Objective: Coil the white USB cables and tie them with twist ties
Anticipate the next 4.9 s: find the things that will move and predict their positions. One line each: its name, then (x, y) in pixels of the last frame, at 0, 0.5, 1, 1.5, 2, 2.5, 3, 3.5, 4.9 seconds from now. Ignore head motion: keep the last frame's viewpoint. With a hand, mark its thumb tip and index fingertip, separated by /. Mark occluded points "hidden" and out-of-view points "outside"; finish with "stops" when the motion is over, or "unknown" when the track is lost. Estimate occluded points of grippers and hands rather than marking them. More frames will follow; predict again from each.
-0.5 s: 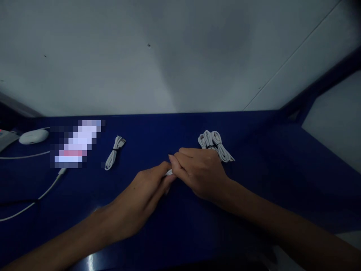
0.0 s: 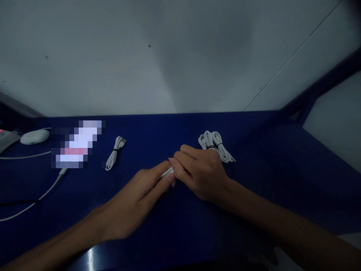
white USB cable: (170, 171) (173, 182) (172, 178) (171, 174) (170, 174) (176, 182) (169, 190) hidden (153, 148)
left hand: (177, 179)/(173, 192) (176, 169)/(183, 195) (176, 172)/(166, 193) (177, 177)/(171, 200) (175, 176)/(176, 191) (176, 172)/(174, 202) (181, 175)/(169, 203) (178, 172)/(164, 193) (158, 146)/(149, 166)
right hand: (171, 158)/(179, 170) (175, 156)/(185, 177) (170, 161)/(181, 176) (172, 156)/(184, 175) (170, 158)/(182, 174) (170, 158)/(184, 177) (171, 162)/(185, 180) (169, 159)/(182, 175) (174, 160)/(173, 160)

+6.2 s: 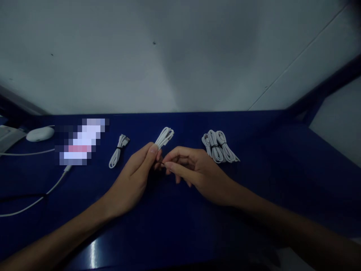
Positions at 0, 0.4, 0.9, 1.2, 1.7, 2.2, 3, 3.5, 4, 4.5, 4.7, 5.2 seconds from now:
white USB cable: (159, 145) (161, 146) (166, 151) (165, 152) (166, 153) (167, 156) (167, 157) (167, 160) (164, 158) (164, 157) (162, 157) (166, 156)
black twist tie: (162, 163) (170, 149) (165, 154) (163, 155) (164, 158) (164, 160) (164, 160) (163, 163) (162, 164) (161, 161) (159, 160) (165, 156)
left hand: (160, 145)/(160, 165) (161, 148)/(159, 167) (164, 155)/(160, 174) (161, 152)/(159, 174) (165, 149)/(153, 176) (169, 152)/(151, 180) (169, 154)/(152, 185) (166, 154)/(168, 189) (163, 149)/(162, 187) (159, 151)/(163, 186) (156, 150)/(158, 182) (163, 150)/(166, 152)
right hand: (164, 166)/(161, 169) (174, 154)/(172, 156) (169, 157)/(177, 155) (167, 159)/(186, 157) (164, 164)/(159, 140) (165, 161)/(167, 163) (162, 164)/(174, 184) (159, 173)/(165, 184) (164, 174)/(160, 181) (162, 165)/(158, 172) (161, 164)/(161, 172) (170, 159)/(173, 172)

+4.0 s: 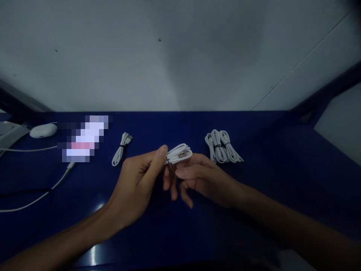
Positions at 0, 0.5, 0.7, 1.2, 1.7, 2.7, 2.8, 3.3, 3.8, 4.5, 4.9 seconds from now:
white USB cable: (170, 158) (170, 157) (168, 157) (171, 157) (177, 160) (171, 158) (173, 157) (178, 152) (171, 159) (179, 155) (181, 160)
black twist tie: (169, 164) (167, 162) (165, 161) (171, 157) (172, 157) (174, 157) (174, 156) (175, 155) (175, 155) hidden hidden
left hand: (169, 149)/(168, 188) (165, 151)/(168, 186) (162, 150)/(163, 182) (169, 150)/(171, 152) (172, 159)/(186, 159) (177, 150)/(177, 140) (174, 148)/(176, 140) (175, 161)/(177, 153) (176, 156)/(172, 144) (173, 159)/(182, 150) (172, 162)/(187, 155)
right hand: (171, 175)/(166, 182) (168, 166)/(164, 173) (167, 165)/(166, 173) (176, 159)/(178, 173) (181, 155)/(182, 167) (180, 158)/(175, 167) (180, 157)/(175, 165) (178, 158)/(181, 166) (182, 156)/(179, 167) (177, 154)/(179, 162) (174, 158)/(178, 162)

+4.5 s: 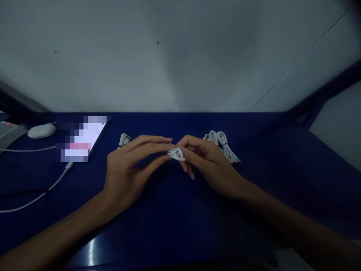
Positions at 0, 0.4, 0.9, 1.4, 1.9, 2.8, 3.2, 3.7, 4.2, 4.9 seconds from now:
white USB cable: (176, 154) (177, 159) (171, 154) (170, 149) (170, 150) (169, 154) (173, 155) (174, 154) (177, 157) (177, 158)
left hand: (170, 157)/(179, 149) (169, 160)/(183, 153) (174, 149)/(173, 139) (172, 147)/(176, 144) (172, 155)/(175, 147) (169, 150)/(171, 147) (171, 152)/(175, 144) (175, 156)/(178, 147) (179, 158)/(189, 154) (180, 160)/(183, 155)
right hand: (174, 152)/(176, 160) (171, 157)/(175, 160) (181, 154)/(176, 161) (183, 147)/(177, 155) (176, 149)/(176, 166) (174, 155)/(173, 161) (172, 159)/(175, 166) (170, 160)/(177, 165) (172, 159)/(178, 157) (175, 151)/(171, 156)

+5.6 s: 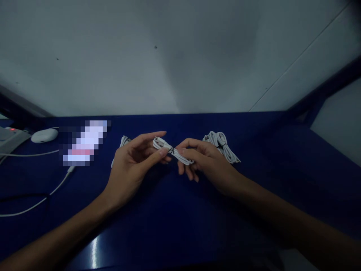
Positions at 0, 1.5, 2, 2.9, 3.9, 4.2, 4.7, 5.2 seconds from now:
left hand: (171, 151)/(168, 134) (173, 155)/(169, 133) (172, 154)/(165, 128) (172, 148)/(173, 144) (171, 148)/(169, 138) (170, 149)/(167, 135) (171, 148)/(168, 136) (172, 153)/(169, 143)
right hand: (175, 148)/(174, 158) (172, 155)/(170, 160) (171, 155)/(170, 161) (169, 166)/(180, 157) (172, 160)/(177, 159) stops

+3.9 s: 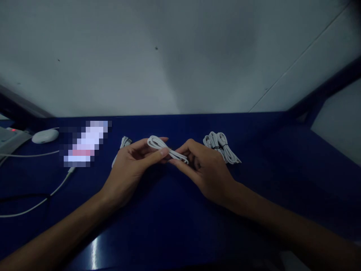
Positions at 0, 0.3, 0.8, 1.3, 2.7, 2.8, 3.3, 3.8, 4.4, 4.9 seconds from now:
white USB cable: (168, 151) (168, 152) (168, 151) (168, 152) (168, 156) (167, 153) (166, 150) (170, 161) (220, 134) (230, 147)
black twist tie: (170, 150) (169, 149) (170, 149) (170, 150) (170, 152) (168, 151) (166, 147) (171, 160) (220, 135) (230, 141)
left hand: (170, 150)/(168, 139) (170, 151)/(167, 137) (170, 150)/(167, 138) (171, 155)/(168, 145) (174, 154)/(171, 142) (172, 152)/(168, 138) (169, 150)/(166, 132) (172, 157)/(174, 136) (160, 151)/(169, 135) (166, 160)/(173, 145)
right hand: (171, 162)/(177, 160) (172, 163)/(177, 162) (173, 160)/(179, 159) (173, 162)/(179, 162) (172, 166)/(179, 165) (167, 169)/(176, 164) (169, 163)/(171, 170) (168, 168)/(163, 171) (212, 142)/(219, 147) (228, 144)/(232, 147)

